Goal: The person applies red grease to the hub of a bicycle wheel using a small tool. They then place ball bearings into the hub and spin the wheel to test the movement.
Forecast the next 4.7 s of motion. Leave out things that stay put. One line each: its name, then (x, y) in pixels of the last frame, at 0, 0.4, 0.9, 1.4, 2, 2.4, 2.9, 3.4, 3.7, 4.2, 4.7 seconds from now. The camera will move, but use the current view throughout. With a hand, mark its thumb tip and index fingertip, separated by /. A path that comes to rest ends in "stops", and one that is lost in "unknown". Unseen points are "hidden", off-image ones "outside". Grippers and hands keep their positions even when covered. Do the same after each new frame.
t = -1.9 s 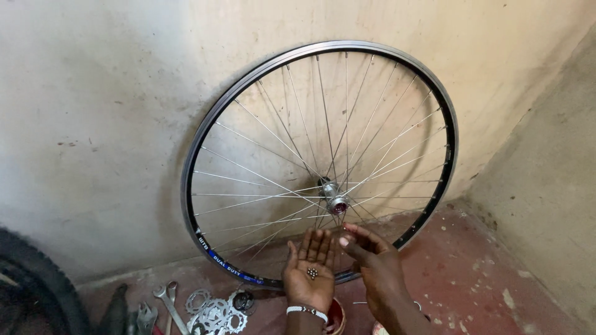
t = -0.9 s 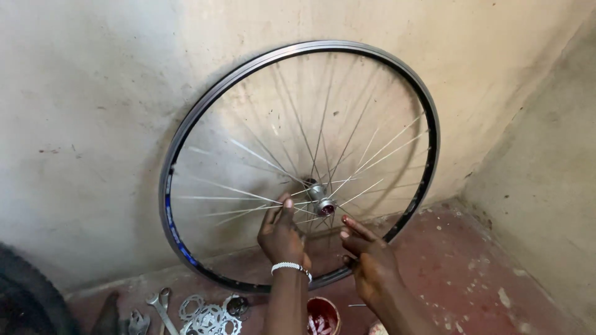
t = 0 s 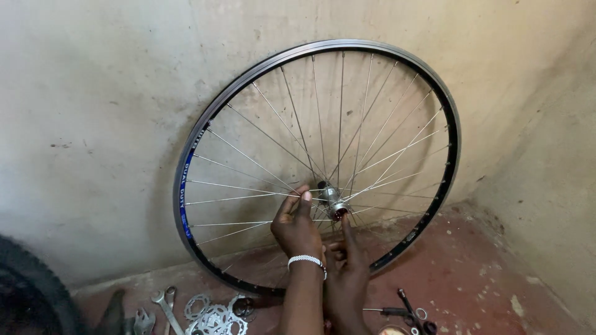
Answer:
left hand: (308, 198)/(307, 189) (307, 199)/(305, 189) (307, 199)/(307, 189) (306, 200)/(307, 194) (283, 224)/(309, 207) (283, 226)/(317, 208) (284, 228)/(321, 212) (290, 232)/(318, 225) (296, 238)/(311, 241) (307, 230)/(315, 227) (308, 232)/(318, 231)
right hand: (326, 256)/(345, 218) (329, 255)/(339, 220) (336, 254)/(338, 223) (340, 254)/(338, 228) (335, 266)/(327, 247) (338, 270)/(323, 251) (333, 272)/(323, 255) (331, 266)/(330, 255) (347, 255)/(345, 234) (347, 243)/(345, 223) (345, 233)/(347, 210)

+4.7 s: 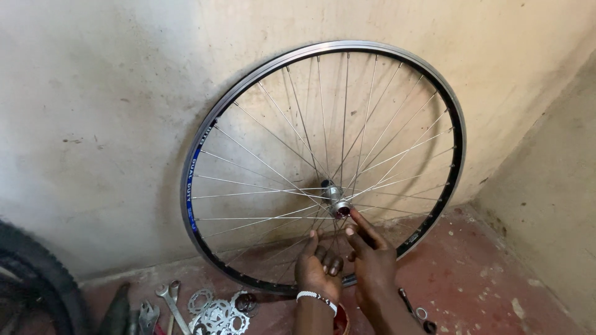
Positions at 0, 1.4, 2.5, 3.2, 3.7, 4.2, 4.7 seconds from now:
left hand: (311, 232)/(321, 231) (294, 253)/(304, 250) (294, 252)/(304, 251) (296, 244)/(305, 242) (299, 235)/(307, 232) (302, 220)/(304, 215) (304, 220)/(308, 217)
right hand: (348, 233)/(351, 211) (317, 243)/(352, 217) (346, 223)/(374, 213) (350, 225)/(372, 219) (348, 255)/(346, 223) (351, 268)/(343, 215) (336, 258)/(341, 220)

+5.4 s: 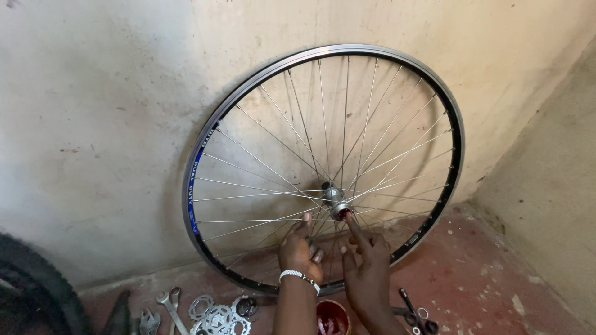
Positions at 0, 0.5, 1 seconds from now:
right hand: (346, 255)/(346, 216) (330, 245)/(340, 214) (323, 233)/(347, 213)

